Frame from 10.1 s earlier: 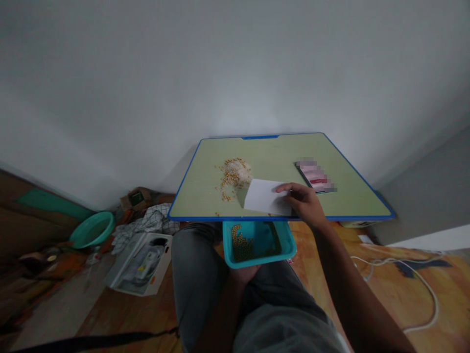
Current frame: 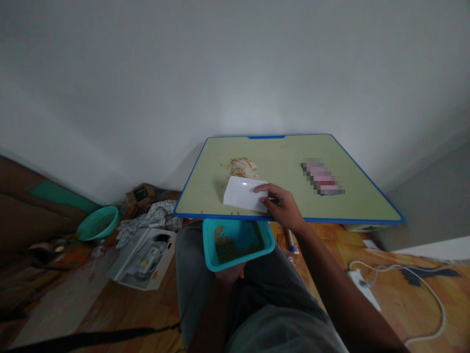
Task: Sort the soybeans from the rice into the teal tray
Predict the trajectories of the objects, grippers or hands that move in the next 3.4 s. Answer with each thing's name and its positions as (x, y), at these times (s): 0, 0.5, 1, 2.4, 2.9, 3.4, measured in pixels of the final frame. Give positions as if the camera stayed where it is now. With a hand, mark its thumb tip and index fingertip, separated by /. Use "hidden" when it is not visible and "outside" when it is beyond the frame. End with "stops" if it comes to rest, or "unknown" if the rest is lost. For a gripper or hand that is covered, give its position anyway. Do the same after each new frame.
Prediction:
white paper card: (245, 193) (243, 199) (248, 189) (228, 196) (228, 190) (244, 184)
right hand: (261, 200)/(253, 194) (259, 204)/(250, 198) (261, 197)/(256, 188) (243, 203)/(234, 195) (243, 198)/(236, 191) (257, 193)/(251, 185)

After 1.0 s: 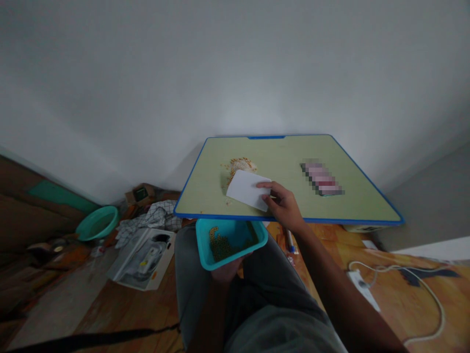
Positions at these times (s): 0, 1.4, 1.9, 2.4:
white paper card: (248, 189) (228, 196) (228, 190) (244, 184)
right hand: (261, 197)/(256, 189) (243, 203)/(234, 196) (243, 199)/(236, 191) (257, 194)/(251, 186)

